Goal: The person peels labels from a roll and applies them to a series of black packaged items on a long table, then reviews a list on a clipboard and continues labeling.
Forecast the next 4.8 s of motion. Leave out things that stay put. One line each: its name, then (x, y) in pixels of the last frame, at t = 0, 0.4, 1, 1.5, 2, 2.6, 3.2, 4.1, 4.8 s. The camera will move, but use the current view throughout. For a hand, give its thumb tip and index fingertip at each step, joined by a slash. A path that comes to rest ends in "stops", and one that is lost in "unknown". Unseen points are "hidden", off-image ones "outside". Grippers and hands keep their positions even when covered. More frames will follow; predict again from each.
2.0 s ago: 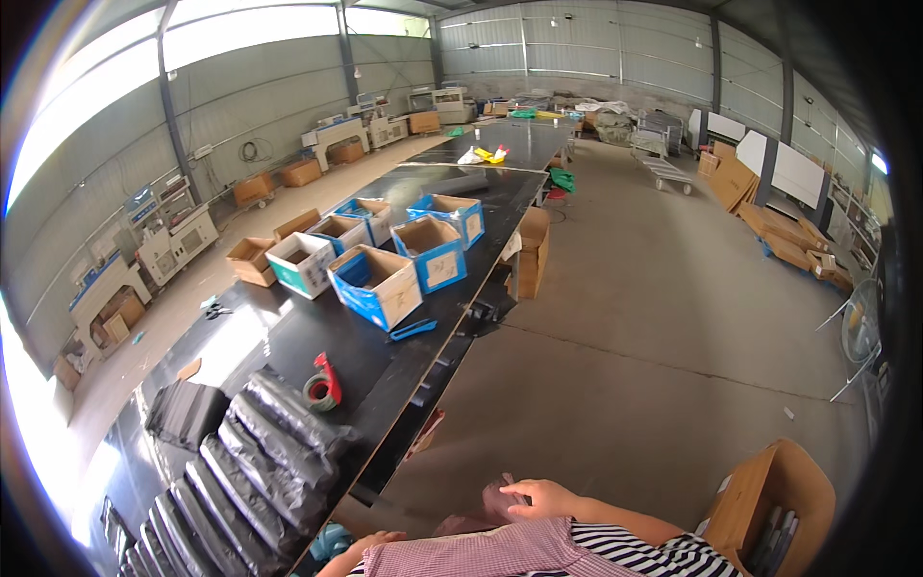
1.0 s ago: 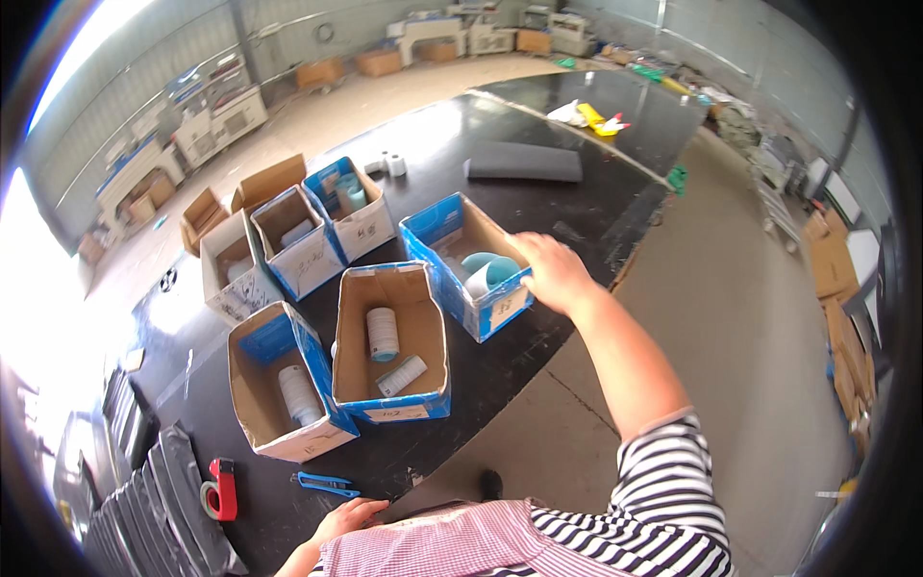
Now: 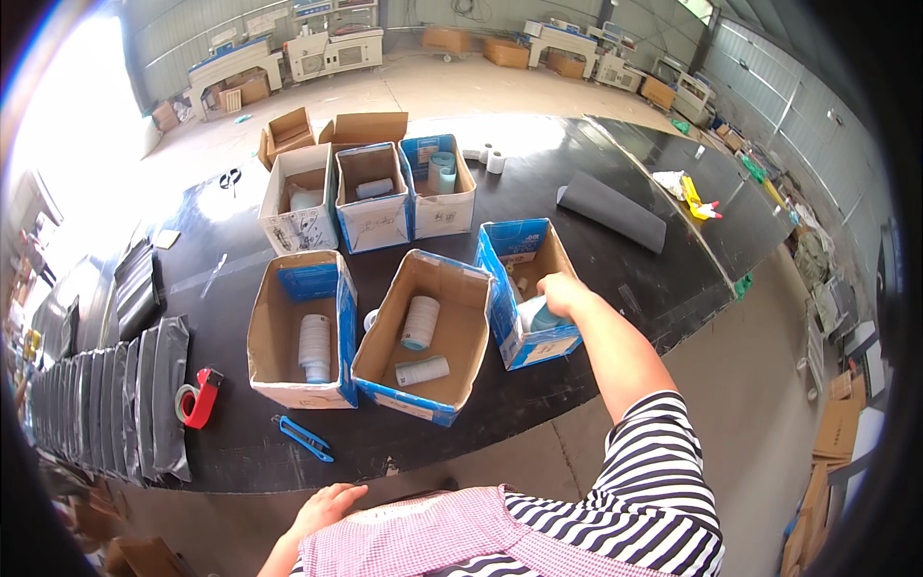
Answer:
label roll with blue backing: (539, 313) (585, 242) (275, 541) (213, 553) (192, 537) (159, 532) (136, 497) (116, 466) (135, 441)
white printed label: hidden hidden hidden hidden hidden hidden hidden (101, 455) (138, 366)
left hand: (366, 516)/(365, 490) (342, 480)/(349, 454) (256, 516)/(291, 511) (215, 537)/(223, 530) (197, 536)/(200, 527) (150, 536)/(143, 532) (145, 527)/(133, 508) (125, 483)/(125, 474) (133, 460)/(132, 452)
right hand: (552, 299)/(543, 291) (618, 229)/(621, 216) (275, 529)/(257, 505) (215, 544)/(195, 529) (199, 520)/(178, 509) (154, 498)/(170, 520) (146, 512)/(145, 496) (130, 486)/(115, 465) (143, 349)/(145, 355)

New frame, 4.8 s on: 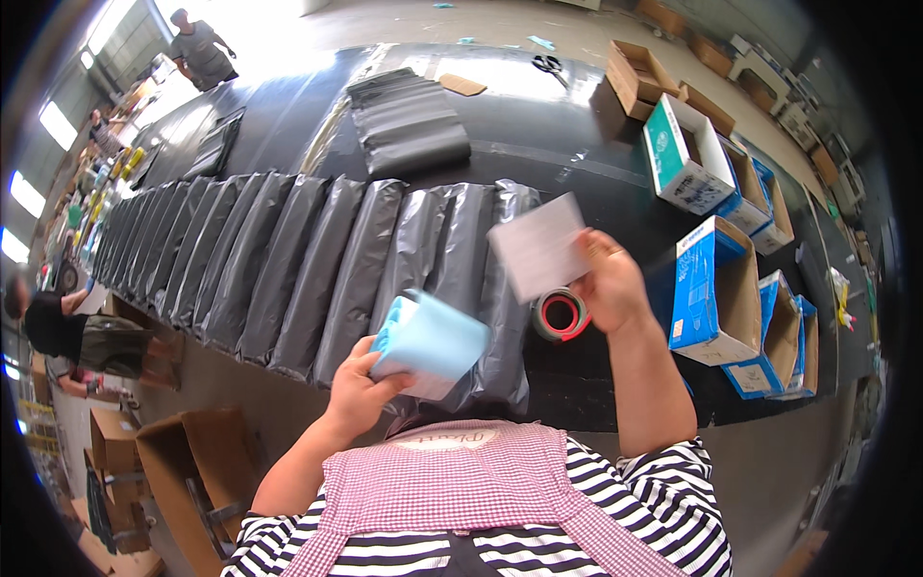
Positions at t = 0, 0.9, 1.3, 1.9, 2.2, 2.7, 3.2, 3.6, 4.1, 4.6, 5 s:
label roll with blue backing: (425, 348) (403, 359) (404, 361) (417, 346) (427, 329) (413, 337) (384, 326) (381, 331) (340, 331) stops
white printed label: (539, 247) (548, 257) (510, 286) stops
white printed label: hidden hidden hidden hidden hidden hidden (370, 340) (387, 330) (445, 274) (446, 292) (453, 279)
left hand: (411, 379)/(407, 363) (393, 380)/(394, 374) (393, 385)/(393, 376) (405, 365)/(406, 356) (393, 326)/(422, 329) (406, 353)/(409, 341) (396, 371)/(393, 340) (378, 372)/(376, 344) (321, 352)/(328, 335) (324, 348)/(330, 330) (325, 346)/(332, 329)
right hand: (585, 233)/(572, 240) (568, 286)/(571, 263) (510, 317)/(514, 294) (478, 329)/(479, 292) (461, 390)/(436, 380) (428, 351)/(426, 303) (407, 362)/(400, 332) (423, 325)/(417, 318) (458, 313)/(453, 287) (473, 341)/(460, 323) (432, 313)/(436, 283)

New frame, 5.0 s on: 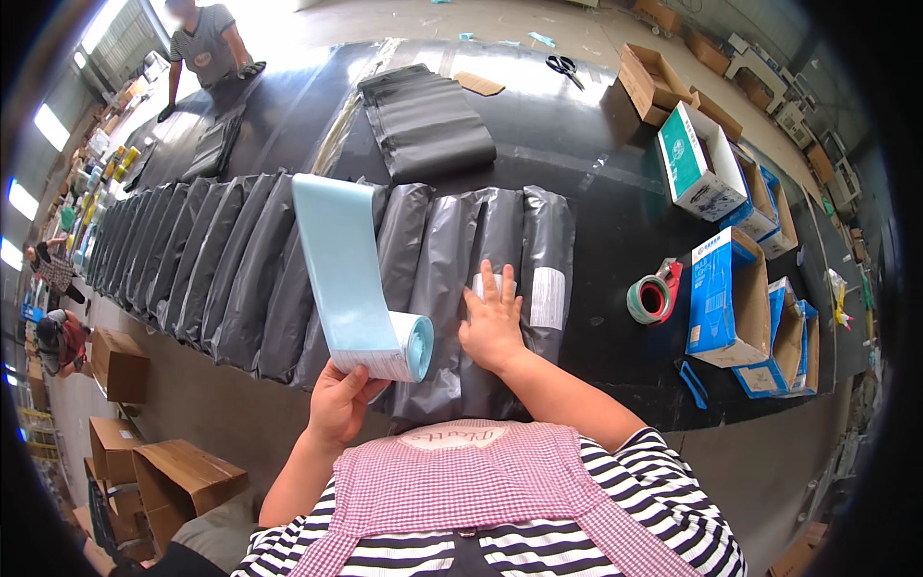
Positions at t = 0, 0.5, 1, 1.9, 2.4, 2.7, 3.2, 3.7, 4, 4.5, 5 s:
label roll with blue backing: (381, 346) (370, 339) (363, 342) (290, 352) (334, 338) (330, 337) (332, 338) (334, 339) (330, 328) (316, 331) (315, 325)
white printed label: hidden hidden (362, 353) (470, 235) (475, 271) (476, 240) (438, 296) (453, 288) (462, 282) (412, 293) (412, 293)
left hand: (361, 363)/(368, 344) (353, 351)/(360, 338) (362, 375)/(368, 345) (282, 368)/(283, 355) (314, 356)/(332, 343) (309, 356)/(326, 340) (310, 356)/(324, 338) (312, 356)/(325, 340) (313, 345)/(327, 335) (285, 323)/(321, 321) (322, 353)/(326, 341)
right hand: (465, 322)/(467, 291) (484, 328)/(483, 295) (379, 373)/(363, 333) (511, 250)/(481, 230) (512, 278)/(482, 269) (484, 280)/(483, 255) (446, 328)/(434, 310) (428, 308)/(431, 283) (440, 322)/(440, 295) (343, 370)/(318, 349) (332, 340)/(322, 323)

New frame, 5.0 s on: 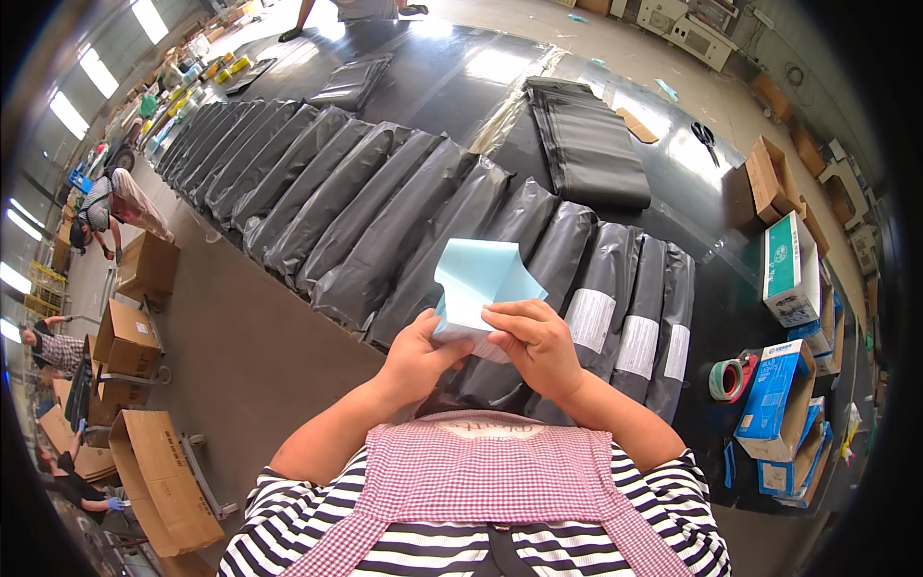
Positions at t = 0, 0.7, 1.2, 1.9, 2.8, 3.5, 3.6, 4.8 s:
label roll with blue backing: (473, 313) (414, 256) (378, 206) (447, 267) (433, 268) (439, 279) (440, 279) (361, 225)
white printed label: (483, 340) (569, 242) (526, 282) (541, 289) (531, 288) stops
white printed label: hidden hidden hidden hidden hidden (429, 280) (430, 279) (487, 273)
left hand: (469, 343)/(473, 332) (391, 266)/(405, 245) (363, 219)/(369, 203) (431, 276)/(443, 269) (409, 254)/(431, 264) (422, 302)/(435, 286) (423, 298)/(435, 284) (336, 224)/(348, 224)
right hand: (492, 335)/(487, 315) (570, 275)/(579, 257) (523, 318)/(531, 296) (510, 318)/(529, 280) (487, 307)/(478, 263) (436, 296)/(450, 265) (436, 295)/(449, 265) (481, 307)/(485, 282)

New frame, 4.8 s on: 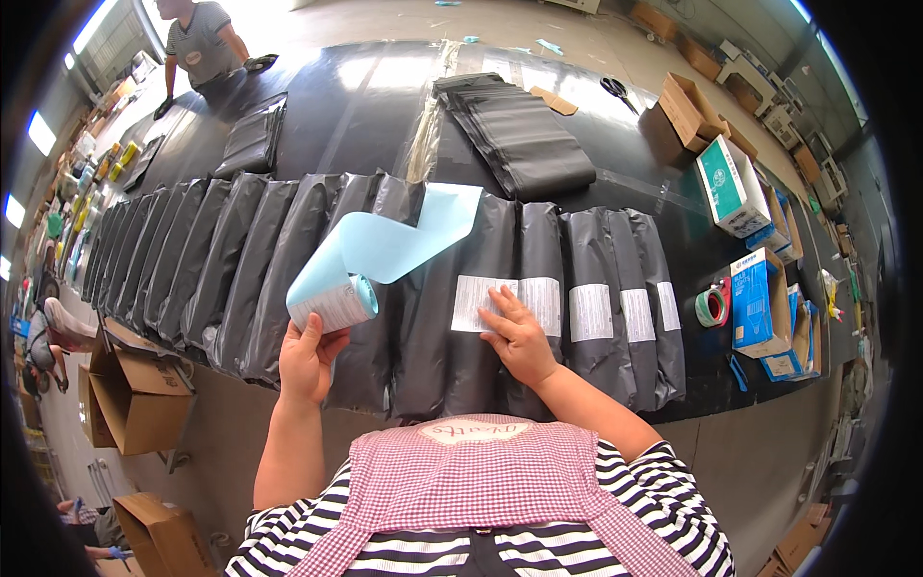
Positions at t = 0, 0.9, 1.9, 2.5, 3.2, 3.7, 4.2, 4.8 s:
label roll with blue backing: (335, 301) (388, 326) (373, 338) (158, 276) (233, 251) (281, 256) (308, 316) (277, 289)
white printed label: hidden hidden (417, 270) (432, 278) (425, 299) (432, 295) stops
white printed label: hidden hidden hidden hidden hidden hidden (289, 319) (395, 200)
left hand: (310, 310)/(319, 304) (357, 317)/(372, 316) (349, 368)/(352, 357) (170, 294)/(165, 277) (229, 278)/(233, 263) (263, 274)/(276, 265) (306, 341)/(313, 322) (266, 302)/(271, 296)
right hand: (485, 337)/(481, 312) (452, 397)/(436, 381) (470, 229)/(453, 246) (446, 307)/(446, 282) (417, 301)/(423, 270) (362, 374)/(342, 363) (311, 343)/(310, 304) (432, 202)/(412, 204)

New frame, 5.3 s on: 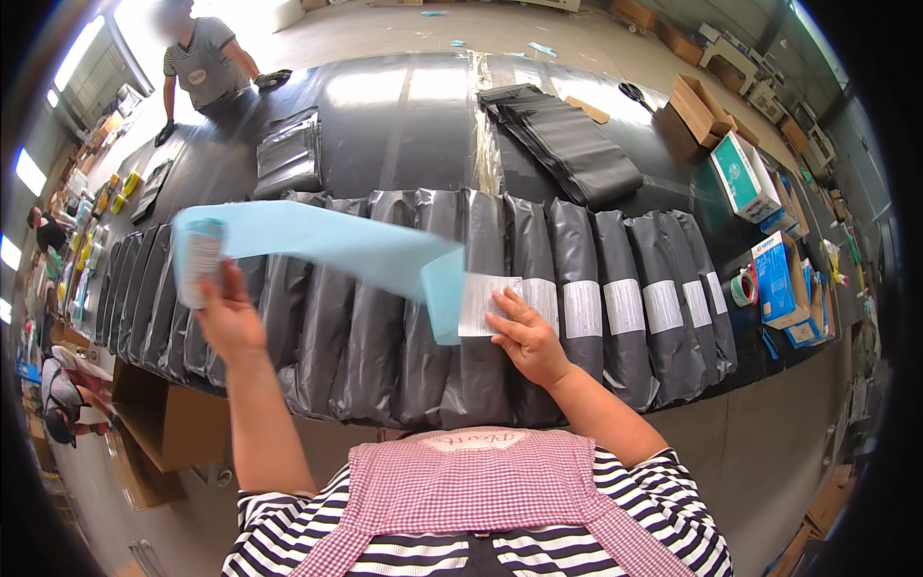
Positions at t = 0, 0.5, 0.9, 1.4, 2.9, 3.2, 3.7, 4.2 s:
label roll with blue backing: (200, 260) (185, 268) (249, 281) (365, 327) (337, 320) (367, 306) (383, 314) (355, 313)
white printed label: (489, 304) (482, 308) (484, 301) (465, 312) stops
white printed label: hidden hidden hidden hidden (467, 201) (463, 268) (463, 263) (443, 296)
left hand: (198, 281)/(197, 269) (185, 289)/(181, 273) (240, 305)/(240, 287) (341, 330)/(353, 320) (327, 337)/(330, 332) (356, 323)/(364, 312) (371, 331)/(380, 317) (342, 333)/(355, 316)
right hand: (494, 339)/(487, 318) (492, 359)/(489, 332) (463, 313)/(466, 281) (436, 386)/(410, 370) (494, 197)/(479, 202) (485, 286)/(466, 284) (472, 293)/(474, 269) (446, 329)/(445, 297)

